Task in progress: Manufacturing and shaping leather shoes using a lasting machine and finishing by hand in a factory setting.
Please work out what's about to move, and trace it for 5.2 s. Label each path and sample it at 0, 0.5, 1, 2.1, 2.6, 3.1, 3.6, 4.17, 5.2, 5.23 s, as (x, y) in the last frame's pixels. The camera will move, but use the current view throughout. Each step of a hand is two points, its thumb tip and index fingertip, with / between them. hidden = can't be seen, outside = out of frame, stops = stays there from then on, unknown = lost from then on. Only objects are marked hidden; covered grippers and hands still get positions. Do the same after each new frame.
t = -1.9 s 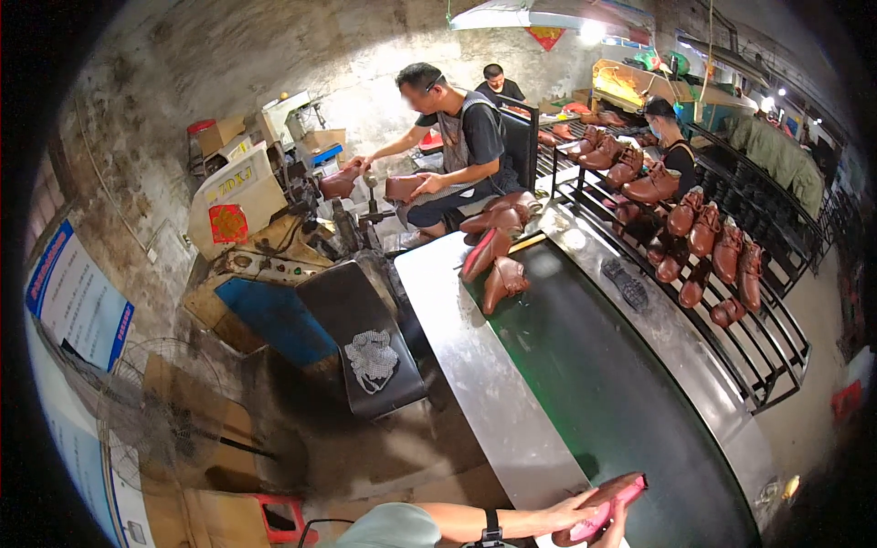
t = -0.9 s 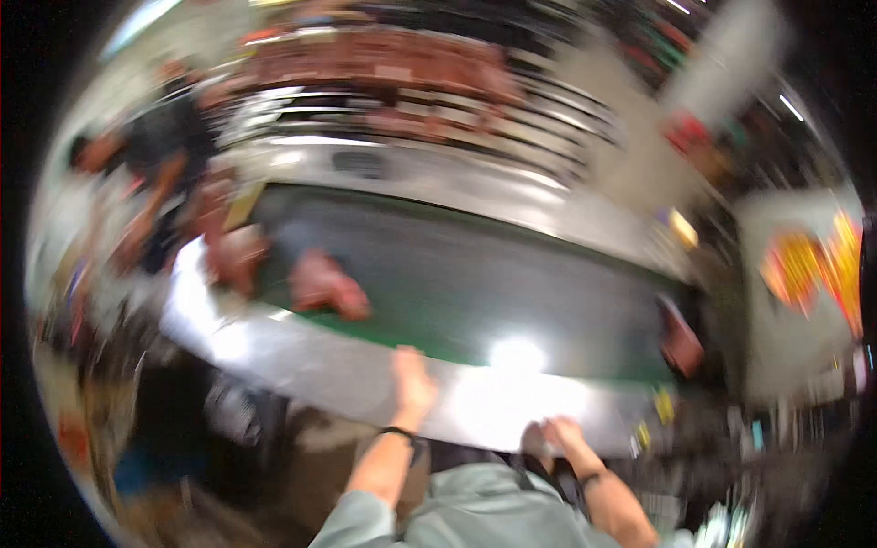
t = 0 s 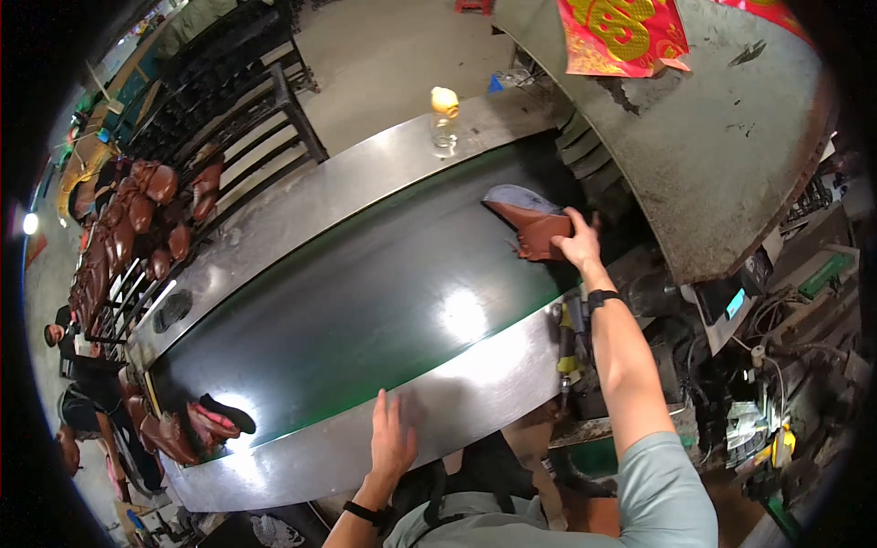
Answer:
brown leather shoe upper: (532, 226) (364, 331) (334, 345) (558, 491) (650, 526) (682, 521) (735, 479) (738, 473) (735, 463) (731, 461)
green plastic shoe last: hidden hidden hidden outside (627, 547) outside (717, 511) (724, 501) (704, 495) (699, 492)
left hand: (409, 428)/(398, 397) (454, 354)/(444, 334) (379, 376)/(371, 367) (486, 429)/(505, 430) (597, 475)/(600, 484) (652, 483)/(643, 489) (724, 442)/(718, 446) (726, 430)/(723, 436) (706, 417)/(705, 424) (706, 416)/(704, 423)
right hand: (559, 240)/(572, 211) (544, 238)/(557, 214) (540, 202)/(553, 185) (650, 499)/(643, 461) (684, 505)/(676, 498) (710, 476)/(693, 485) (719, 472)/(710, 456) (724, 458)/(716, 449) unknown

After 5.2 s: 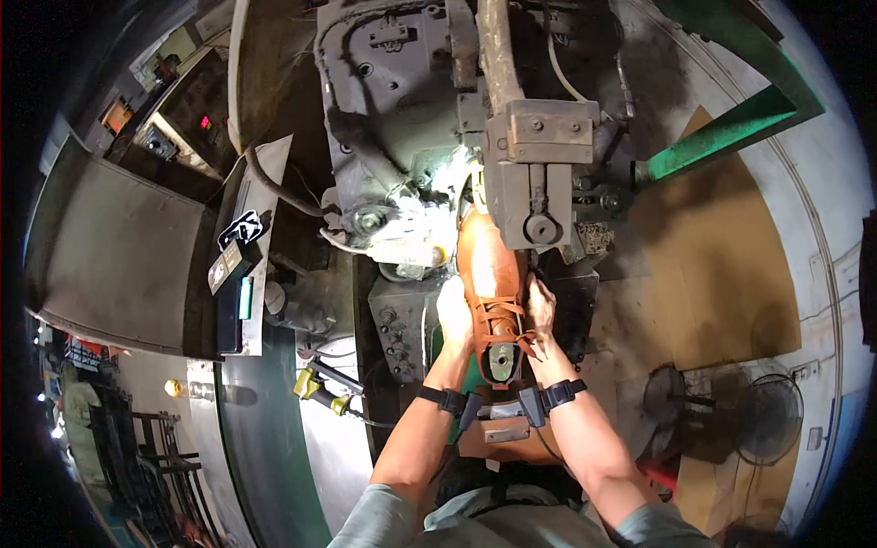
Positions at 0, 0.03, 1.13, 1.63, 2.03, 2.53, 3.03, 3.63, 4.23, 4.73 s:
brown leather shoe upper: (493, 288) (493, 288) (495, 293) (499, 296) (497, 293) (492, 298) (492, 298) (492, 298) (492, 298) (488, 312)
left hand: (459, 279)/(473, 278) (457, 279)/(471, 279) (462, 282)/(472, 288) (465, 311)/(490, 308) (465, 309)/(491, 302) (433, 322)/(420, 305) (403, 343)/(368, 326) (409, 379)/(402, 381) (422, 400)/(413, 384) (471, 406)/(460, 386)

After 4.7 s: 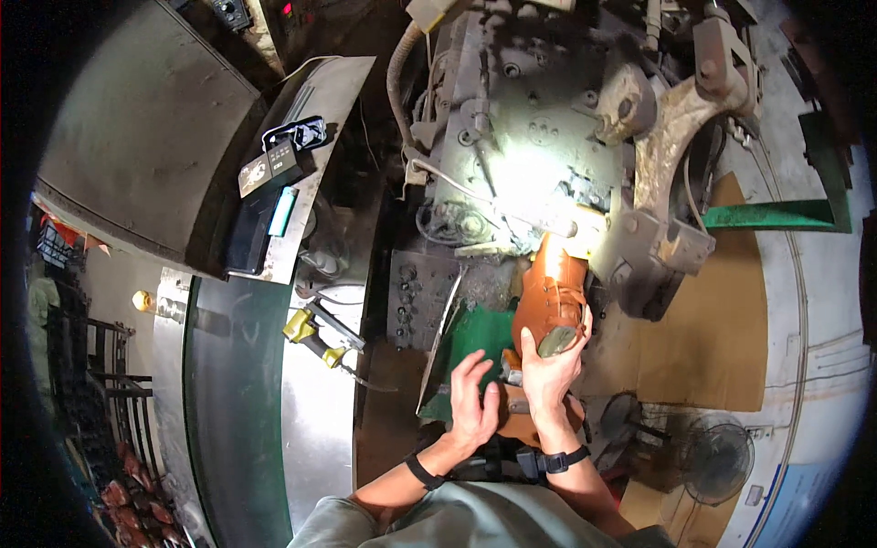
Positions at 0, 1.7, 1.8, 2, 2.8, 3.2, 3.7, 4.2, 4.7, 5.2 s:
brown leather shoe upper: (551, 295) (426, 508) (416, 516) outside outside outside (273, 543) outside (274, 545) (272, 536)
green plastic shoe last: (556, 341) hidden hidden hidden outside outside outside hidden hidden hidden
left hand: (494, 384)/(489, 362) (354, 485)/(382, 455) (346, 496)/(372, 468) (292, 547)/(296, 512) outside/(292, 541) outside/(296, 533) (283, 546)/(283, 533) outside/(253, 540) (244, 504)/(250, 490) (285, 474)/(270, 470)
right hand: (530, 334)/(591, 307) (431, 445)/(405, 422) (427, 452)/(400, 430) (390, 481)/(362, 469) (293, 531)/(267, 508) (247, 547)/(237, 534) (266, 516)/(253, 481) (278, 514)/(273, 496) (325, 473)/(328, 473) (308, 352)/(306, 338)

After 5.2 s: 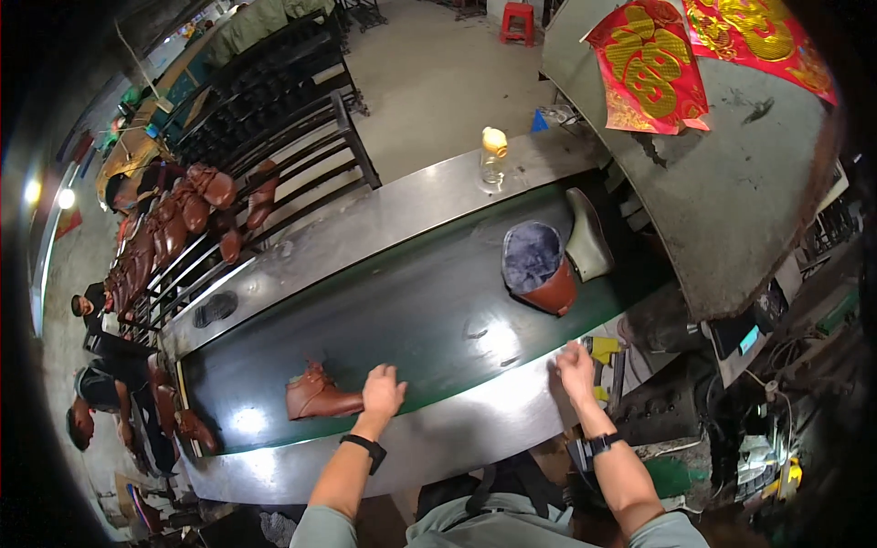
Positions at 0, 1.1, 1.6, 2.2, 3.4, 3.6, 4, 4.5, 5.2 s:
brown leather shoe upper: (539, 267) (439, 362) (578, 462) (630, 533) (711, 477) (711, 477) (702, 477) stops
green plastic shoe last: (588, 237) (547, 282) (579, 398) (598, 531) (682, 511) (680, 513) (668, 514) (664, 510) (659, 511)
left hand: (409, 389)/(399, 370) (373, 388)/(388, 380) (485, 449)/(506, 451) (612, 499)/(616, 507) (734, 460)/(732, 458) (734, 461)/(731, 459) (725, 451)/(722, 460) (713, 447)/(712, 450) (712, 450)/(708, 459)
right hand: (560, 356)/(568, 344) (540, 292)/(565, 259) (657, 488)/(656, 466) outside/(680, 543) (729, 491)/(725, 478) (727, 490)/(724, 477) (715, 488)/(706, 474) stops

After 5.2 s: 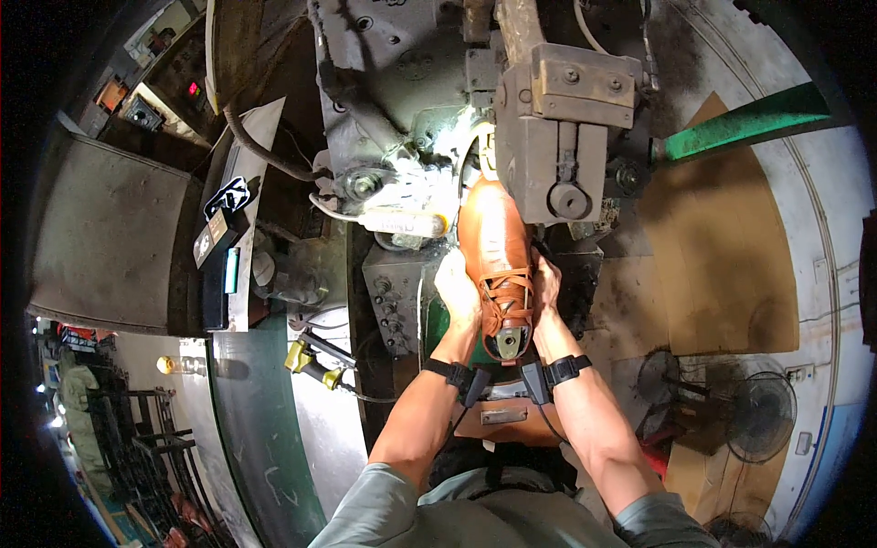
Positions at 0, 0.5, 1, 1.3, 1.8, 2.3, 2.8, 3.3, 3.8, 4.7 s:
brown leather shoe upper: (496, 267) (497, 265) (503, 271) (503, 271) (502, 257) (490, 268) (499, 270) (508, 283) (500, 288) (500, 305)
green plastic shoe last: (510, 341) (508, 339) (514, 349) (514, 349) (513, 343) (508, 342) (517, 334) (525, 330) (530, 336) (542, 351)
left hand: (458, 253)/(469, 262) (460, 257)/(470, 252) (405, 296)/(388, 279) (410, 302)/(394, 282) (482, 286)/(479, 267) (527, 344)/(477, 286) (533, 346)/(481, 291) (463, 405)/(463, 386) (468, 390)/(469, 371) (465, 404)/(453, 385)
right hand: (534, 250)/(519, 250) (530, 248)/(509, 248) (587, 278)/(602, 273) (573, 278)/(586, 264) (537, 265)/(512, 262) (589, 311)/(608, 317) (587, 311)/(593, 306) (498, 338)/(555, 287) (504, 317)/(553, 280) (525, 300)/(562, 255)

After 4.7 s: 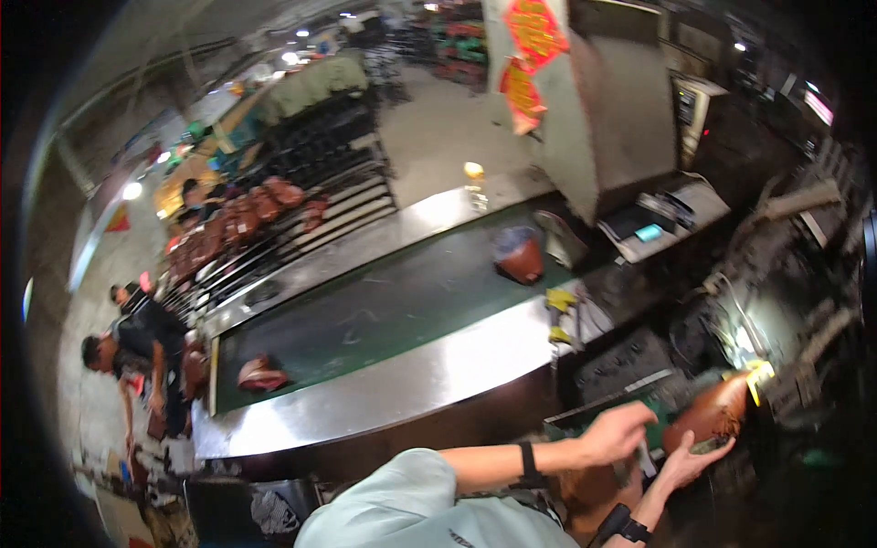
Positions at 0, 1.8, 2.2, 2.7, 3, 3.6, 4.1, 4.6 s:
brown leather shoe upper: (710, 411) (342, 340) (342, 340) (342, 340) (342, 340) (342, 340) (342, 340) hidden
green plastic shoe last: (710, 444) (331, 325) (331, 325) (331, 325) hidden hidden hidden hidden
brown leather shoe upper: (519, 255) (471, 306) (452, 303) (477, 262) (561, 329) (603, 448) (622, 454) (681, 418)
green plastic shoe last: (560, 238) (502, 224) (489, 244) (488, 226) (520, 260) (652, 427) (699, 423) (730, 405)
left hand: (639, 431)/(651, 416) (477, 317)/(468, 310) (442, 308)/(433, 304) (394, 264)/(411, 262) (463, 314)/(481, 316) (576, 397)/(588, 415) (615, 414)/(613, 428) (702, 380)/(702, 394)
right hand: (690, 436)/(725, 439) (531, 255)/(545, 240) (530, 261)/(525, 246) (528, 251)/(535, 233) (588, 313)/(585, 301) (687, 456)/(673, 459) (710, 441)/(692, 459) (722, 428)/(707, 424)

